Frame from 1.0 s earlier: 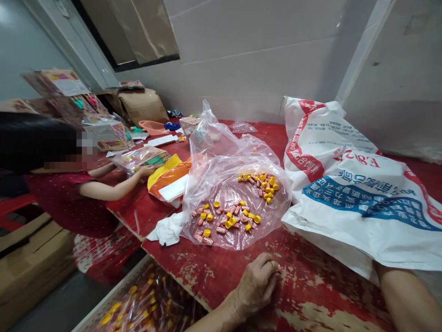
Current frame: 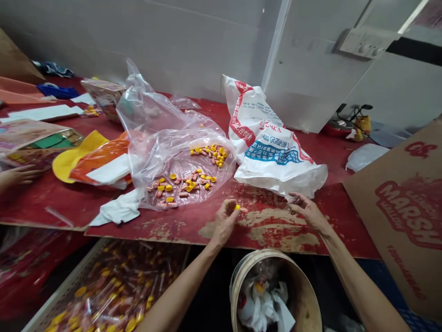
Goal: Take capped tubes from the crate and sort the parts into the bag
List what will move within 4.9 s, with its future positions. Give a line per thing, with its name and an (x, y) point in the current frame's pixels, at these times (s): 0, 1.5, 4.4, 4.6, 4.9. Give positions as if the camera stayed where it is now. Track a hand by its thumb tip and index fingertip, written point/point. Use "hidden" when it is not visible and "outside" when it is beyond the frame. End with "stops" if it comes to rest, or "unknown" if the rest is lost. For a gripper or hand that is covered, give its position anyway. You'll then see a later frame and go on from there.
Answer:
yellow cap with pink stem: hidden hidden (224, 211) (229, 213) (249, 215)
clear plastic tube: hidden hidden hidden (303, 191) (285, 210)
right hand: (290, 205)/(290, 194) (268, 222)/(264, 222) (282, 187)/(285, 187) (297, 194)/(298, 189) (284, 215)/(283, 202)

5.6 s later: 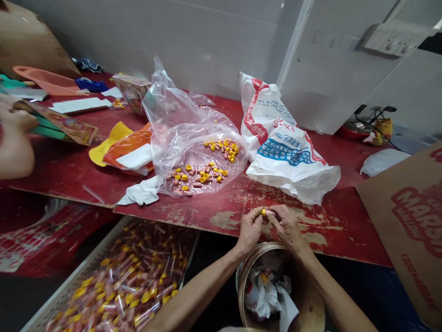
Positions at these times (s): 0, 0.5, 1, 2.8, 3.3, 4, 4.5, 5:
yellow cap with pink stem: hidden hidden hidden hidden hidden (240, 198) (266, 208) (262, 209)
clear plastic tube: hidden hidden hidden hidden hidden hidden (281, 212) (270, 213)
left hand: (265, 215)/(269, 210) (241, 208)/(247, 201) (245, 207)/(248, 199) (213, 150)/(216, 149) (226, 170)/(226, 171) (241, 199)/(244, 199) (267, 209)/(267, 207) (262, 209)/(264, 204)

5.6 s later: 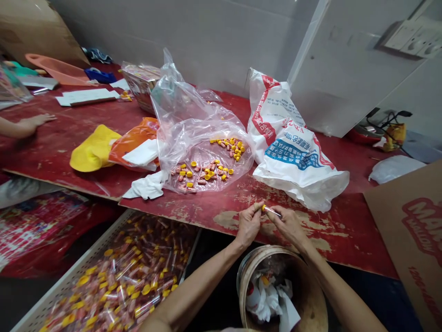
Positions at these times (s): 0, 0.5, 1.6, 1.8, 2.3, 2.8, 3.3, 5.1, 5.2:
yellow cap with pink stem: (264, 208) (267, 208) (267, 208) (265, 206) (257, 201) (243, 195) (239, 199) stops
clear plastic tube: (274, 213) (276, 212) (277, 213) (279, 212) (283, 213) (287, 207) (268, 197) (324, 241) (319, 235)
left hand: (264, 210)/(266, 202) (268, 211)/(269, 202) (268, 211)/(268, 205) (264, 208)/(263, 199) (257, 202)/(255, 196) (243, 196)/(242, 194) (237, 201)/(239, 196) (238, 199)/(237, 196) (241, 200)/(239, 197)
right hand: (268, 211)/(267, 216) (271, 212)/(270, 214) (274, 217)/(270, 209) (277, 216)/(275, 209) (290, 208)/(283, 210) (291, 203)/(286, 203) (271, 201)/(270, 192) (328, 229)/(319, 239) (322, 222)/(312, 230)

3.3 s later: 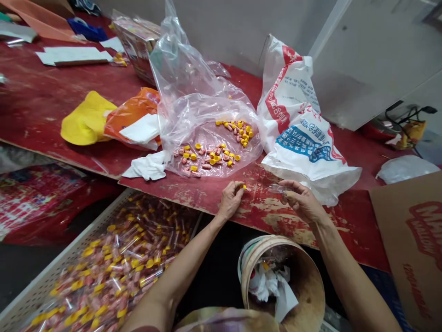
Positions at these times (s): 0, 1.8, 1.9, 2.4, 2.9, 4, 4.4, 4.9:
yellow cap with pink stem: (245, 187) (245, 188) (248, 189) (283, 208) (286, 212) (285, 215) (281, 212) (273, 207)
clear plastic tube: (280, 189) (337, 239) (331, 232) (298, 215) (297, 220) hidden hidden (283, 211)
left hand: (243, 189)/(246, 185) (245, 188)/(243, 184) (248, 189)/(246, 185) (283, 208)/(281, 204) (287, 214)/(289, 210) (252, 192)/(257, 187) (260, 196)/(264, 190) (282, 212)/(277, 206)
right hand: (283, 194)/(281, 184) (342, 227)/(330, 236) (337, 220)/(324, 226) (309, 215)/(300, 216) (294, 220)/(289, 214) (288, 218)/(289, 219) (288, 213)/(288, 216) (284, 214)/(278, 210)

